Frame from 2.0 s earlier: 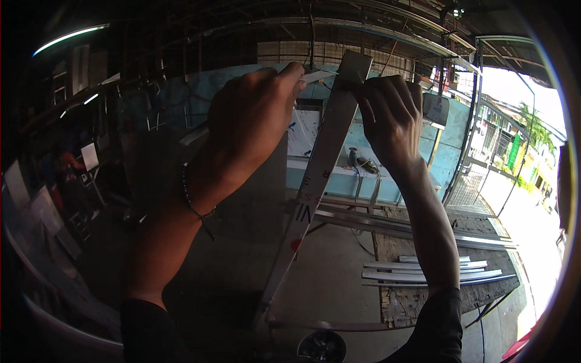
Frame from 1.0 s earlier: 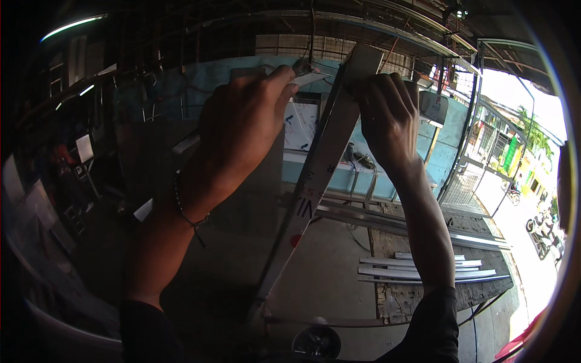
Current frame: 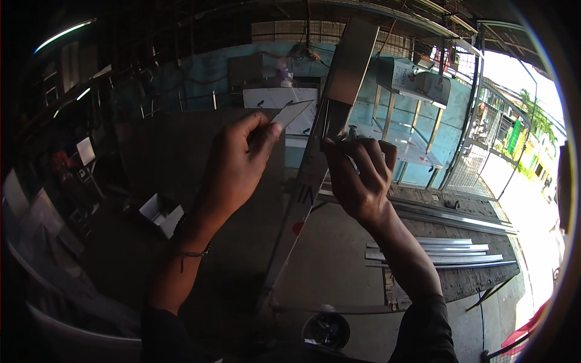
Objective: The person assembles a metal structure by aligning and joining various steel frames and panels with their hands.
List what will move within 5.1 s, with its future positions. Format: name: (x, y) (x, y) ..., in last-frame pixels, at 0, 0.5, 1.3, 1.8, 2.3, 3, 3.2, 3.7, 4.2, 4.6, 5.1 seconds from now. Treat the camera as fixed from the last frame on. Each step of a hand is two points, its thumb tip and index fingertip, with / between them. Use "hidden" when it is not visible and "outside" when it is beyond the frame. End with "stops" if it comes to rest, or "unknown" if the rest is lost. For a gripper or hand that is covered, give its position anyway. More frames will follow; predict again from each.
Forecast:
pointed flat metal blade: (283, 117) (288, 184) (251, 302) (229, 352) (230, 326) (277, 239) (273, 245) (256, 252) (269, 245) (272, 253) (275, 253)
strip of protective plastic film: (334, 132) (297, 221) (271, 275) (254, 310) (263, 290) (284, 265) stops
left hand: (279, 125)/(273, 136) (303, 196)/(299, 207) (259, 306)/(260, 304) (238, 355)/(234, 349) (237, 329)/(229, 331) (270, 243)/(265, 247) (269, 246)/(265, 250) (250, 253)/(250, 260) (262, 247)/(261, 251) (268, 254)/(267, 257) (273, 258)/(270, 262)
right hand: (335, 156)/(330, 140) (304, 237)/(298, 228) (288, 290)/(292, 279) (275, 267)/(273, 272) (288, 263)/(289, 267) (313, 244)/(316, 239) (306, 229)/(312, 221) (310, 234)/(310, 231) (303, 240)/(313, 234) (303, 238)/(304, 235) (292, 278)/(293, 273)

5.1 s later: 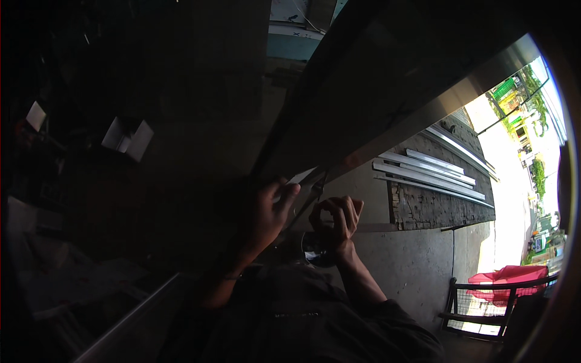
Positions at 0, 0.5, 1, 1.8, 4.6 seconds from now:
pointed flat metal blade: (298, 179) (292, 201) (283, 217) (260, 229) (293, 239)
strip of protective plastic film: (313, 194) (311, 192) (305, 194) (273, 227) (312, 247)
left hand: (298, 187)/(290, 189) (307, 205)/(304, 211) (292, 220)/(289, 212) (273, 234)/(263, 242) (302, 244)/(296, 250)
right hand: (318, 208)/(324, 205) (304, 234)/(308, 224) (299, 201)/(299, 208) (266, 255)/(265, 255) (320, 259)/(321, 257)

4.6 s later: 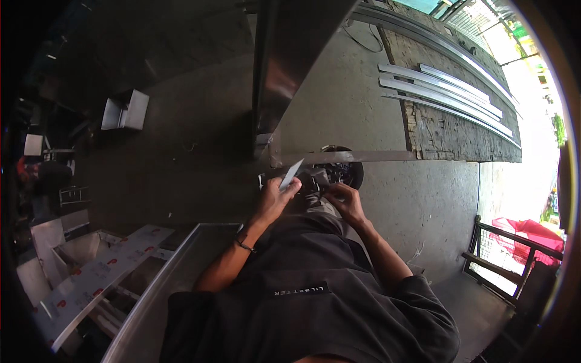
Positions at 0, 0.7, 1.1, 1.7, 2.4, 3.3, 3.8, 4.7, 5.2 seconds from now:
pointed flat metal blade: (289, 177) (216, 241) (218, 250) (212, 276) (228, 239) (221, 204) (235, 189) (239, 158) (244, 158)
strip of protective plastic film: (313, 184) (380, 172) (344, 181) (347, 189) (342, 182) hidden hidden hidden hidden
left hand: (299, 182)/(295, 189) (225, 240)/(226, 247) (226, 250)/(226, 257) (217, 277)/(218, 286) (235, 241)/(236, 249) (227, 205)/(229, 213) (242, 191)/(242, 199) (244, 157)/(238, 166) (242, 163)/(241, 175)
right hand: (326, 197)/(327, 194) (388, 171)/(388, 171) (349, 183)/(348, 184) (352, 180)/(348, 179) (340, 182)/(343, 182) (281, 135)/(286, 130) (281, 135)/(285, 132) (271, 139)/(271, 140) (274, 134)/(272, 136)

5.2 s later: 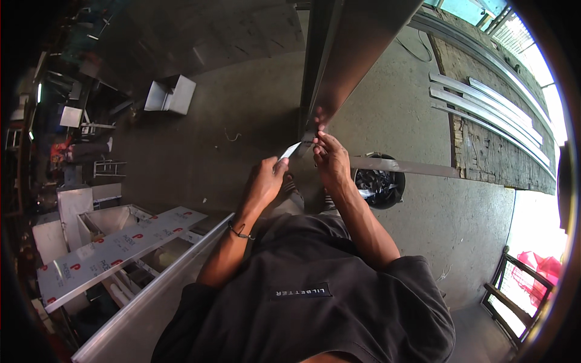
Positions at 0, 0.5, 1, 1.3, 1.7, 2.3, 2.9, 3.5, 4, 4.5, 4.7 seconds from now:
pointed flat metal blade: (288, 153) (284, 148) (289, 143) (292, 140) (294, 142) (293, 156) (285, 149) (293, 158) (290, 161) (287, 160) (299, 157)
strip of protective plastic film: (310, 142) (312, 142) (314, 141) (313, 141) (313, 138) (312, 138) (310, 145) (309, 158) (307, 153) (302, 151) (313, 147)
left hand: (285, 158)/(282, 170) (295, 148)/(295, 157) (288, 148)/(280, 152) (291, 144)/(283, 148) (292, 148)/(285, 150) (290, 162)/(284, 167) (295, 151)/(292, 158) (306, 163)/(302, 170) (303, 165)/(297, 169) (302, 166)/(295, 171) (309, 164)/(304, 168)
right hand: (321, 133)/(318, 134) (314, 150)/(314, 154) (315, 150)/(315, 154) (313, 151)/(312, 155) (316, 142)/(317, 150) (307, 141)/(312, 153) (304, 156)/(313, 167) (302, 171)/(309, 180) (311, 158)/(315, 163) (316, 141)/(319, 139) (322, 140)/(320, 136)

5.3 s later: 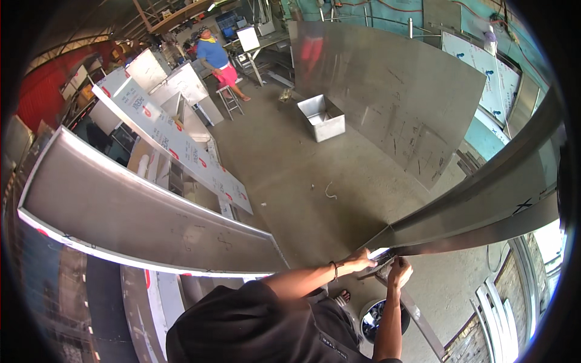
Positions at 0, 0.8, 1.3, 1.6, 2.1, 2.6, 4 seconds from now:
pointed flat metal blade: (376, 254) (354, 264) (332, 281) (311, 279) (291, 292) (302, 293) (335, 253)
strip of protective plastic film: (385, 260) (370, 265) (359, 275) (347, 269) (325, 283) (313, 293) (391, 325)
left hand: (377, 265)/(368, 262) (353, 274)/(346, 273) (330, 289)/(325, 288) (312, 286)/(306, 285) (290, 297)/(284, 293) (301, 298)/(297, 296) (341, 258)/(336, 262)
right hand: (397, 256)/(395, 259) (368, 272)/(369, 273) (341, 287)/(344, 290) (326, 287)/(327, 288) (310, 294)/(311, 294) (314, 298)/(315, 293) (389, 323)/(392, 328)

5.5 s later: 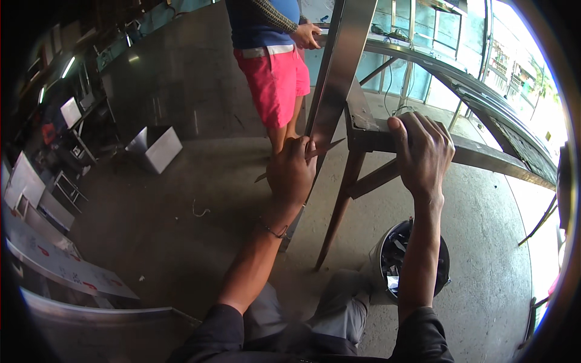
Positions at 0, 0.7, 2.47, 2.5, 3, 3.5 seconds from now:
pointed flat metal blade: (318, 152) (317, 152) (287, 200) (288, 201) (294, 200) (289, 206)
left hand: (312, 145)/(306, 141) (311, 142)/(306, 139) (297, 200)/(295, 207) (300, 201)/(297, 208) (305, 199)/(297, 212) (303, 204)/(297, 205)
right hand: (386, 117)/(403, 131) (384, 118)/(400, 129) (387, 115)/(405, 126) (387, 115)/(406, 126) (388, 116)/(405, 125) (343, 215)/(346, 205)

